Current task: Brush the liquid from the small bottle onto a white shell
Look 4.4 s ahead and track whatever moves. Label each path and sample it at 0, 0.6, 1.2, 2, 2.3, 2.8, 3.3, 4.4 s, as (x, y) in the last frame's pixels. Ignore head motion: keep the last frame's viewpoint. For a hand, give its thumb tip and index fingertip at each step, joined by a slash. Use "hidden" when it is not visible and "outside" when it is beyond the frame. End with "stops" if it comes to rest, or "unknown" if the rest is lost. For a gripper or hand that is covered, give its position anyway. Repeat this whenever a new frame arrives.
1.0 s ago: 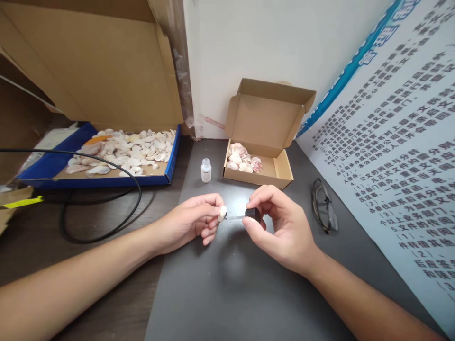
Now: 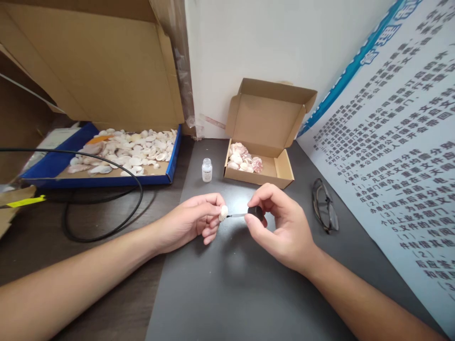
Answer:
left hand: (226, 210)/(219, 216) (227, 210)/(220, 216) (227, 210)/(220, 214) (228, 209)/(226, 214) (229, 206)/(228, 214) (228, 206)/(228, 210) (229, 207)/(225, 212) (227, 211)/(224, 213)

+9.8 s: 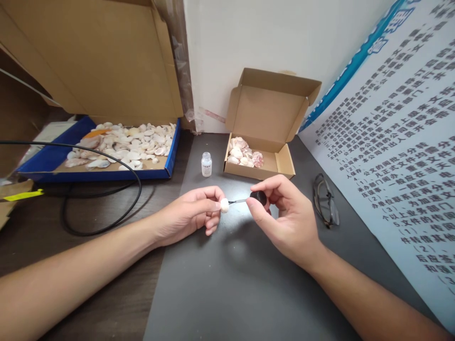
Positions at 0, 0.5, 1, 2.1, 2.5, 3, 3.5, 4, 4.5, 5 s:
right hand: (246, 202)/(252, 196) (249, 200)/(255, 194) (253, 200)/(258, 193) (253, 204)/(255, 196) (249, 209)/(252, 200) stops

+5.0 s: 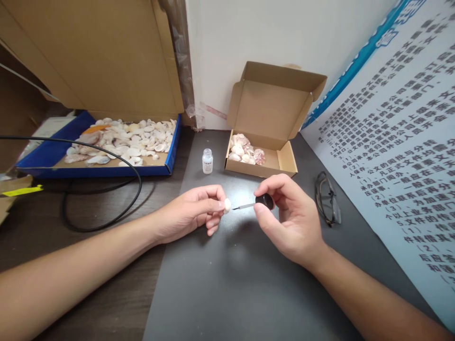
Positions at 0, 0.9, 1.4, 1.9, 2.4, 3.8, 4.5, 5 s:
black bottle cap with brush: (262, 202) (259, 202) (254, 205) (259, 203) (254, 213) (260, 202) (258, 201) (257, 200)
left hand: (230, 207)/(223, 209) (230, 204)/(222, 208) (230, 202)/(220, 206) (230, 201)/(219, 207) (230, 198)/(220, 205) (224, 198)/(222, 202) stops
right hand: (254, 207)/(258, 199) (248, 209)/(253, 200) (245, 210)/(251, 204) (247, 211)/(255, 202) (246, 219)/(252, 214) (251, 208)/(255, 202) (251, 209)/(253, 201) (252, 207)/(253, 198)

